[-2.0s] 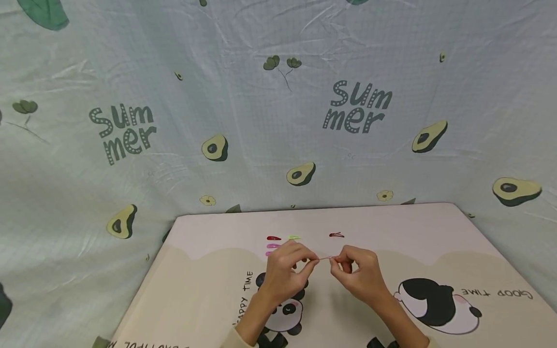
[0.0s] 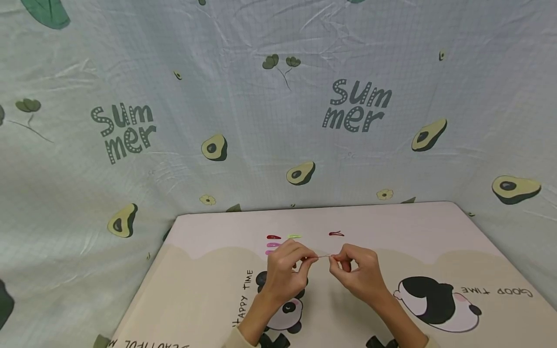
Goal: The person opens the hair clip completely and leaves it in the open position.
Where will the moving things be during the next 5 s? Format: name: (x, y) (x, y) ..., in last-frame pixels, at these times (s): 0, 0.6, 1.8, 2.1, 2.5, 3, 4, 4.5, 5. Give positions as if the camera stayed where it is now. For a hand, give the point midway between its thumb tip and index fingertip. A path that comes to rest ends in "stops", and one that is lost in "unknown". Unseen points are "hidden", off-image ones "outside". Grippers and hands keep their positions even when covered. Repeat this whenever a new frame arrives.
pink snap hair clip: (323, 256) (323, 255) (322, 254) (322, 253) (322, 252) (322, 253) (323, 252) (334, 240) (339, 242)
left hand: (313, 257) (312, 256) (311, 256) (312, 256) (312, 255) (310, 256) (311, 255) (323, 240) (328, 242)
right hand: (331, 263) (330, 263) (328, 261) (328, 258) (328, 258) (326, 258) (329, 257) (339, 245) (344, 244)

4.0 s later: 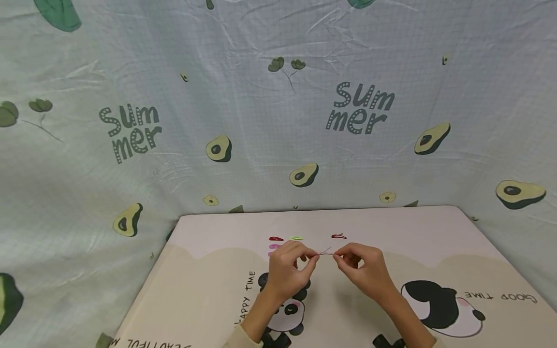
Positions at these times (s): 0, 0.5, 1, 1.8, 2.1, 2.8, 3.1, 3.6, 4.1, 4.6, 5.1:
pink snap hair clip: (326, 252) (337, 241) (342, 244) stops
left hand: (314, 256) (326, 242) (331, 244) (330, 244) (331, 245) (312, 236) (290, 231) (286, 234) (288, 238) (288, 241) (293, 238)
right hand: (332, 258) (342, 247) (346, 246) (346, 248) (345, 248) (330, 234) (314, 229) (300, 236) (299, 238) (300, 239) (306, 239)

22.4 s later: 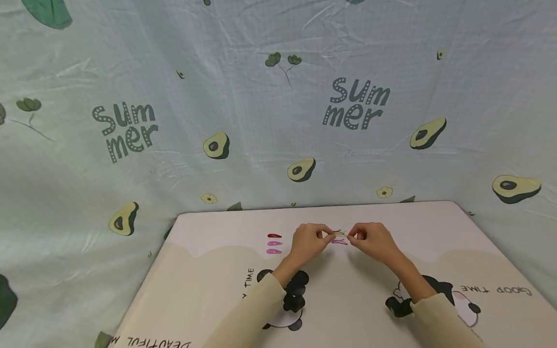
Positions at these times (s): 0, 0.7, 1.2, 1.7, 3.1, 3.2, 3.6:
light green snap hair clip: (341, 234) (344, 251) (343, 253) (343, 253) (342, 252) hidden hidden
left hand: (330, 235) (333, 250) (332, 252) (333, 253) (276, 224) (271, 225) (263, 232)
right hand: (346, 239) (349, 255) (349, 256) (348, 256) (308, 228) (302, 228) (282, 232)

